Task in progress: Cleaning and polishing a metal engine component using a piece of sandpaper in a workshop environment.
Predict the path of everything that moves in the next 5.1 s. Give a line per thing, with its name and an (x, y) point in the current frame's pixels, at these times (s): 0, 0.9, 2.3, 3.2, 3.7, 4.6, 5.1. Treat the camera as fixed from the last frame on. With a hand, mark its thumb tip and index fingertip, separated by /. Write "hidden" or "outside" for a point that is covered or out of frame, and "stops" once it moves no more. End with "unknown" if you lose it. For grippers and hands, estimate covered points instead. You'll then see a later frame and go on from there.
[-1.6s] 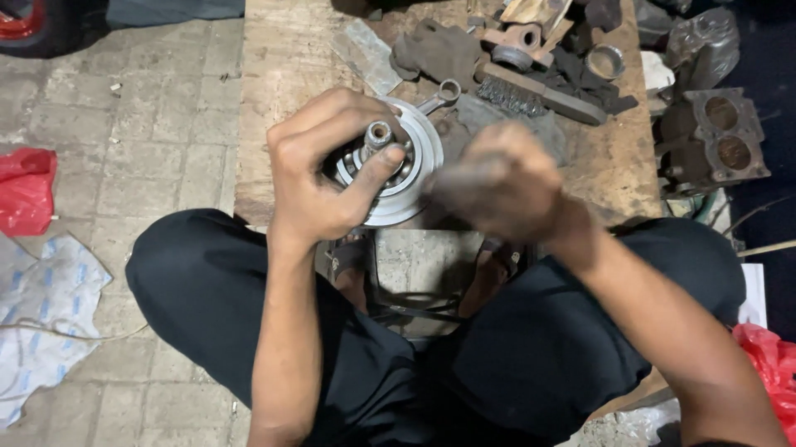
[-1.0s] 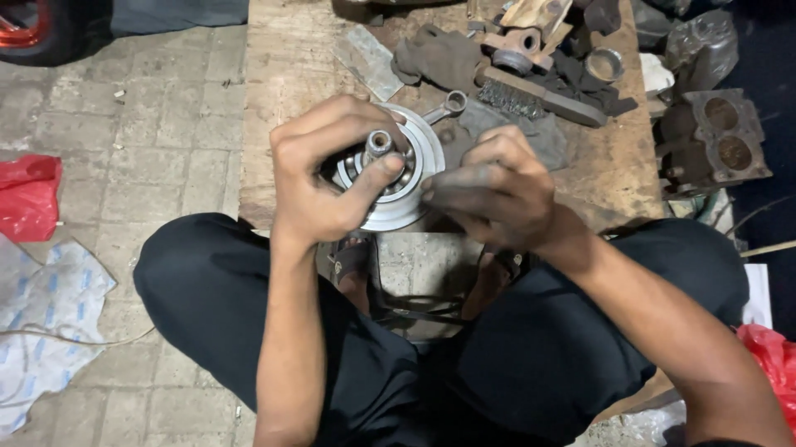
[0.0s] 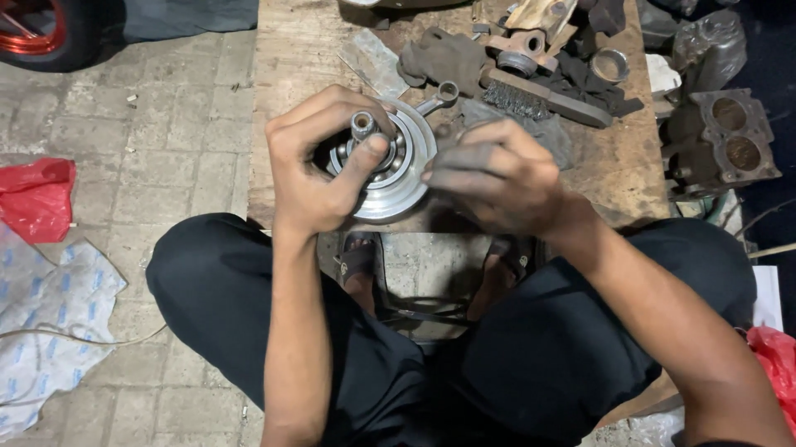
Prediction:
left hand: (389, 141)/(390, 134) (396, 157)/(397, 138) (402, 153)/(398, 130) (400, 147)/(397, 128) (402, 154)/(399, 134) (404, 149)/(398, 129) (404, 144)/(400, 125)
right hand: (432, 186)/(426, 183) (433, 209)/(415, 200) (453, 169)/(440, 166) (452, 161)/(441, 159) (438, 192)/(422, 187) (434, 201)/(417, 206) (447, 178)/(431, 167)

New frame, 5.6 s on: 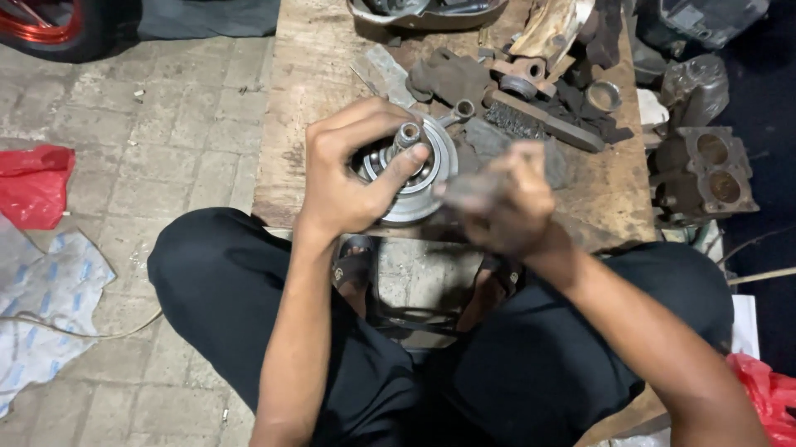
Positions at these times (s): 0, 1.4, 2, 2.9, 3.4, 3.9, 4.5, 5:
left hand: (422, 153)/(420, 134) (428, 155)/(422, 126) (426, 141)/(415, 126) (425, 137)/(414, 129) (424, 134)/(410, 134) (431, 136)/(418, 131) (428, 140)/(418, 135) (422, 141)/(415, 139)
right hand: (453, 186)/(434, 192) (463, 164)/(444, 161) (454, 175)/(437, 167) (463, 175)/(438, 169) (438, 198)/(431, 184) (464, 159)/(456, 154) (470, 168)/(455, 161) (439, 201)/(430, 197)

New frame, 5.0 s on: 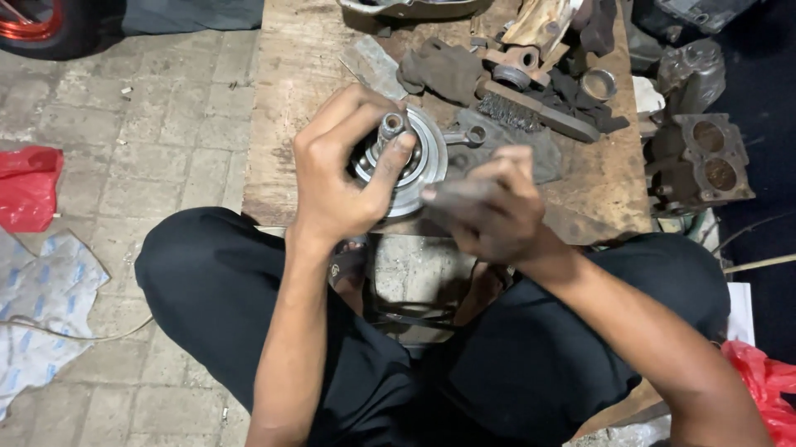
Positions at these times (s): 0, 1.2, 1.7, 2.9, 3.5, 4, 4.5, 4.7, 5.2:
small piece of sandpaper: hidden hidden hidden hidden (439, 174) (438, 177) (442, 168) (444, 141) (443, 169)
left hand: (410, 137)/(403, 135) (416, 137)/(408, 131) (413, 138)/(404, 129) (418, 150)/(410, 143) (415, 145)/(406, 148) (411, 143)/(408, 147) (423, 137)/(406, 134) (423, 132)/(407, 130) (427, 138)/(411, 133)
right hand: (432, 198)/(421, 194) (454, 168)/(433, 167) (457, 167)/(433, 166) (448, 185)/(430, 173) (446, 179)/(461, 193) (442, 188)/(456, 192) (451, 177)/(460, 183) (451, 150)/(461, 163) (449, 174)/(462, 171)

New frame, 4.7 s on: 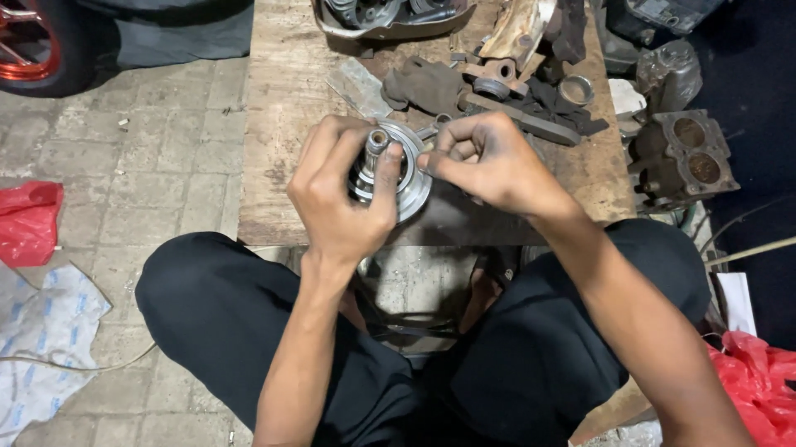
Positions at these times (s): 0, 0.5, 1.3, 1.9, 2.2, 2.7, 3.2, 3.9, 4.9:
steel crankshaft with bearing and connecting rod: (383, 171) (384, 175) (384, 172) (383, 171) (382, 171) (379, 172) (383, 171) (387, 191) (386, 186)
small piece of sandpaper: (425, 150) (426, 178) (422, 171) (424, 168) (421, 162) (418, 172) (427, 146) (431, 191) hidden
left hand: (400, 143)/(386, 143) (403, 149)/(389, 145) (399, 146)/(386, 143) (395, 144)/(386, 143) (395, 146)/(386, 145) (391, 146)/(382, 146) (394, 147)/(385, 145) (410, 191)/(398, 175) (405, 182)/(395, 169)
right hand: (432, 159)/(443, 170) (432, 182)/(444, 178) (414, 177)/(417, 126) (414, 177)/(418, 128) (417, 167)/(417, 128) (410, 177)/(416, 123) (426, 150)/(420, 123) (435, 198)/(441, 171) (412, 242)/(407, 240)

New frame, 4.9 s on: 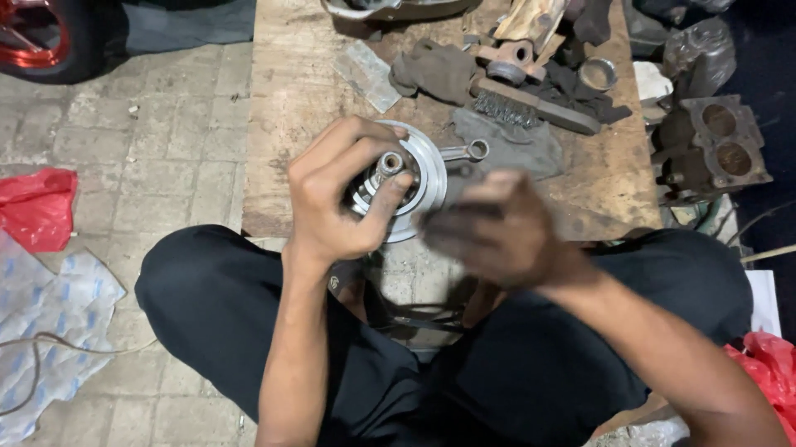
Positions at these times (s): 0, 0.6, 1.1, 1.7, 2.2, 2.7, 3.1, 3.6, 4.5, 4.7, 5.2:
steel crankshaft with bearing and connecting rod: (393, 181) (388, 174) (396, 179) (394, 171) stops
small piece of sandpaper: hidden hidden hidden (431, 182) (433, 166) hidden hidden hidden (434, 171) stops
left hand: (413, 177)/(403, 163) (398, 163)/(393, 153) (407, 177)/(401, 162) (404, 158)/(405, 138) (396, 137)/(395, 119) (399, 148)/(402, 133) (407, 152)/(409, 132) (401, 146)/(403, 128) (405, 145)/(404, 130) (402, 152)/(403, 132) (404, 148)/(403, 123)
right hand: (421, 239)/(415, 237) (442, 196)/(444, 193) (439, 206)/(434, 204) (434, 200)/(435, 191) (434, 178)/(435, 164) (419, 231)/(414, 223) (427, 221)/(417, 199) (430, 198)/(418, 189) (444, 186)/(439, 178) (415, 233)/(409, 226) (443, 175)/(436, 183)

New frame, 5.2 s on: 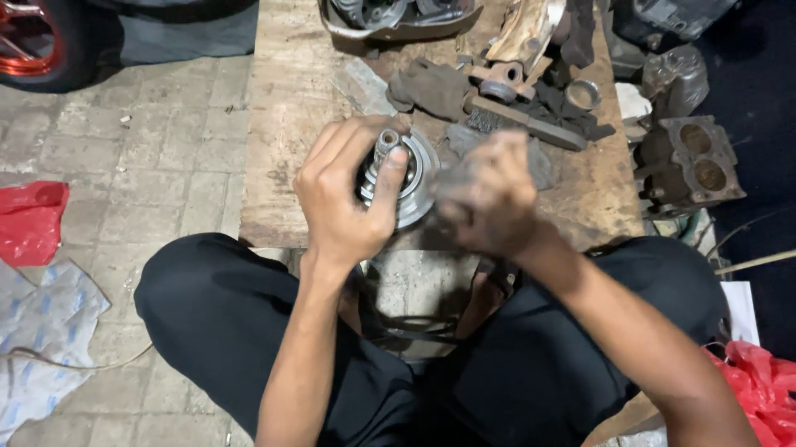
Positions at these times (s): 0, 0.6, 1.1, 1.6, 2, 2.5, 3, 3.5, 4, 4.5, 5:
steel crankshaft with bearing and connecting rod: (394, 173) (393, 174) (391, 179) (390, 180) (384, 172) (382, 225) (395, 214) (379, 162) (372, 159) (378, 155) (382, 164)
small piece of sandpaper: (435, 177) (439, 175) (416, 214) hidden hidden hidden hidden (427, 164) (418, 157) hidden hidden
left hand: (403, 155)/(403, 132) (402, 150)/(403, 132) (401, 159)/(403, 141) (400, 161)/(403, 155) (399, 166)/(395, 155) (418, 242)/(396, 231) (442, 221)/(420, 206) (400, 124)/(386, 128) (376, 105)/(380, 123) (376, 101)/(383, 119) (396, 115)/(393, 129)
right hand: (438, 183)/(432, 190) (448, 182)/(443, 185) (428, 221)/(417, 223) (467, 147)/(462, 162) (587, 114)/(617, 79) (567, 170)/(578, 152) (478, 198)/(487, 190) (432, 158)/(431, 151) (430, 160)/(421, 153) (410, 203)/(405, 199) (426, 175)/(416, 170)

